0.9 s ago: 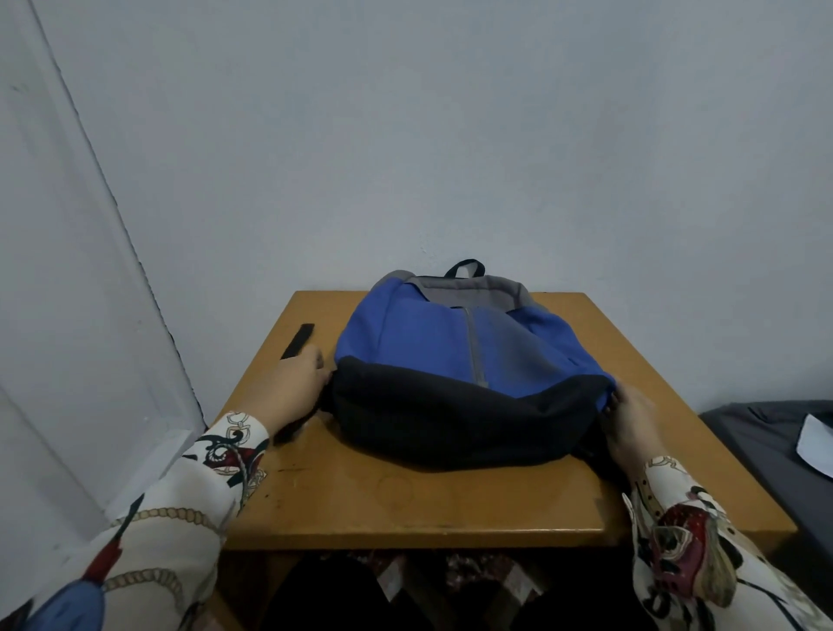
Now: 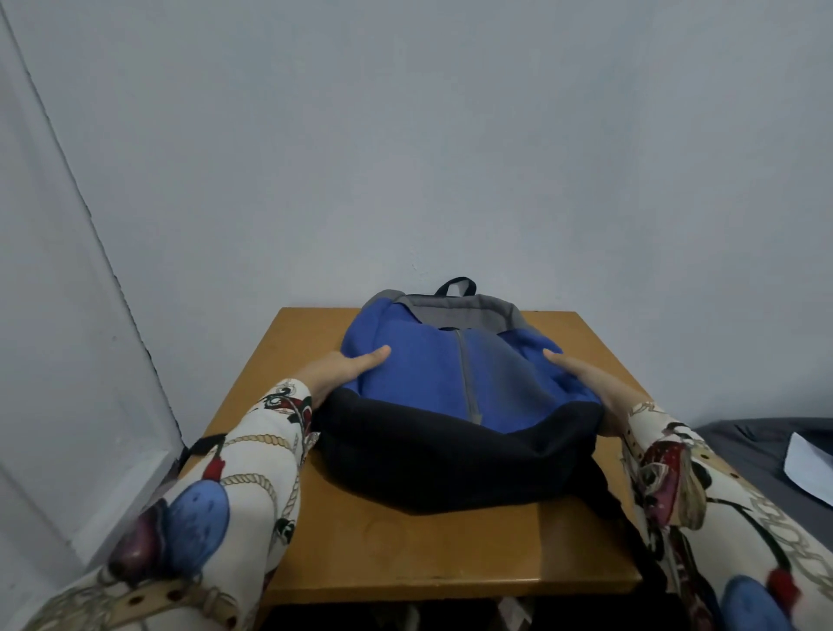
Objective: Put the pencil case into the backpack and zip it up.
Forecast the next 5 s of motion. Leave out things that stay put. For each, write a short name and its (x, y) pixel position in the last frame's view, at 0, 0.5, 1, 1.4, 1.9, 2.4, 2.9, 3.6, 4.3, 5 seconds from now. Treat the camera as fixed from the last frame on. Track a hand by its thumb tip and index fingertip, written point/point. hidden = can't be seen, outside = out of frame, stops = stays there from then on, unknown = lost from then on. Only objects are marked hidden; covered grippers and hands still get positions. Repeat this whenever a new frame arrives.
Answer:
blue and grey backpack: (458, 354) (450, 345) (453, 321) (459, 251) (465, 277) (463, 274) (444, 224) (441, 227) stops
left hand: (396, 346)/(371, 365) (398, 373)/(387, 381) (397, 359)/(389, 323) (388, 344)/(391, 303) (410, 353)/(406, 314) (409, 344)/(398, 313) (404, 267)/(390, 252) (394, 270)/(378, 247) (362, 292)/(348, 286) (328, 326)/(330, 321)
right hand: (541, 351)/(527, 371) (506, 378)/(498, 391) (496, 368)/(497, 341) (503, 337)/(508, 299) (494, 345)/(503, 300) (501, 344)/(506, 300) (478, 272)/(479, 242) (482, 270)/(485, 248) (499, 309)/(504, 294) (491, 312)/(495, 308)

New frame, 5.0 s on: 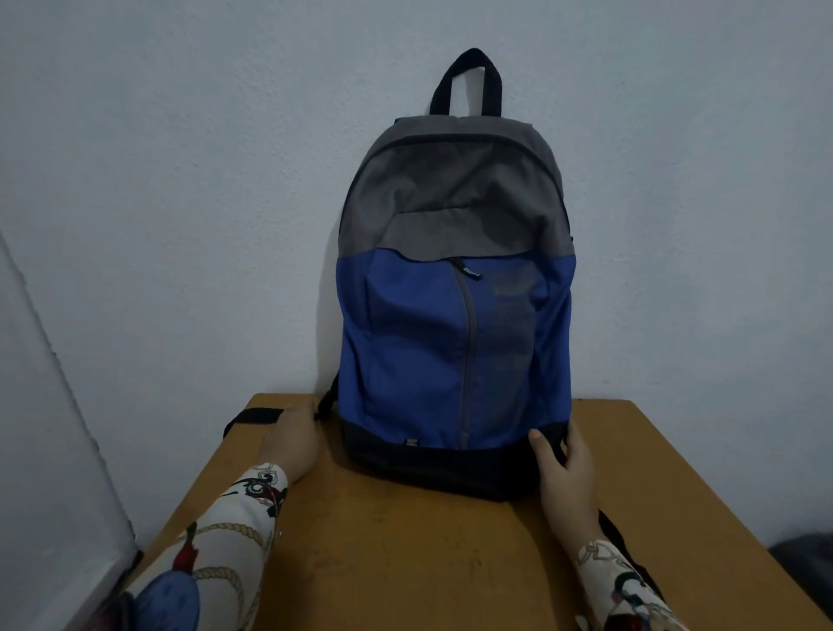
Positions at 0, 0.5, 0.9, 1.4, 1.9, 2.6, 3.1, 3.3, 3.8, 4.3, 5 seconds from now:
left hand: (310, 425)/(314, 416) (306, 427)/(316, 432) (309, 449)/(317, 449) (307, 478)/(311, 483) (373, 582)/(372, 540) (434, 586)/(431, 579) (443, 606)/(470, 555) (398, 581)/(415, 539) (453, 604)/(450, 562) (453, 596)/(426, 536) (439, 621)/(441, 599)
right hand: (532, 427)/(534, 414) (536, 433)/(545, 434) (538, 472)/(543, 485) (561, 561)/(567, 532) (548, 593)/(543, 538) (527, 606)/(514, 544) (509, 603)/(498, 555) (495, 620)/(477, 576) (519, 591)/(516, 533) (516, 594)/(511, 534) (516, 627)/(497, 588)

